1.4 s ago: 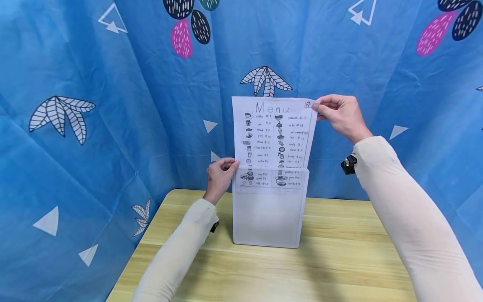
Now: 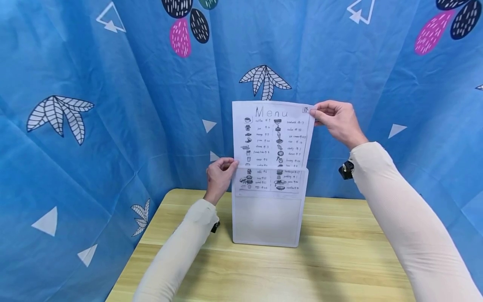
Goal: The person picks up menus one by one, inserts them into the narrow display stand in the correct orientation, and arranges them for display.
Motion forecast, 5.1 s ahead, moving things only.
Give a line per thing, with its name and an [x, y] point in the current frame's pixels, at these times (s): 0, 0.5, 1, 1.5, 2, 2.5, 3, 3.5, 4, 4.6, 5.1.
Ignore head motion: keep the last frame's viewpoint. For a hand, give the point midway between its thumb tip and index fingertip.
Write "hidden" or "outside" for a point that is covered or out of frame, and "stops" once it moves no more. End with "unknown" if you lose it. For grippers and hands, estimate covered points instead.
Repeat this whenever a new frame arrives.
white paper menu sheet: [272, 151] [272, 150] [272, 151] [271, 153] [271, 156] [271, 158] [271, 162] [270, 165] [269, 168] [269, 171] [269, 174]
left hand: [234, 161] [234, 155] [233, 134] [229, 115] [230, 117] [230, 116] [230, 119] [230, 123] [230, 127] [230, 130] [230, 133]
right hand: [308, 111] [308, 110] [308, 110] [307, 111] [308, 111] [307, 113] [307, 117] [306, 121] [305, 125] [304, 129] [305, 132]

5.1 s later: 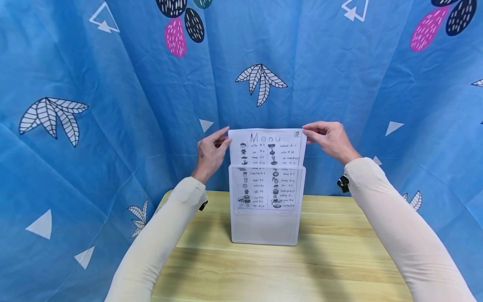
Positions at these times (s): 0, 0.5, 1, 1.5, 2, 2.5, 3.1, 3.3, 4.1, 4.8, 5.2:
white paper menu sheet: [266, 174] [266, 177] [267, 179] [266, 182] [266, 184] [266, 188] [266, 190] [266, 192] [265, 196] [265, 200] [266, 202]
left hand: [226, 133] [227, 137] [228, 140] [228, 143] [229, 145] [230, 148] [230, 151] [230, 153] [230, 158] [231, 162] [232, 165]
right hand: [301, 131] [301, 134] [301, 138] [300, 141] [299, 144] [300, 148] [300, 152] [299, 153] [298, 158] [298, 163] [297, 167]

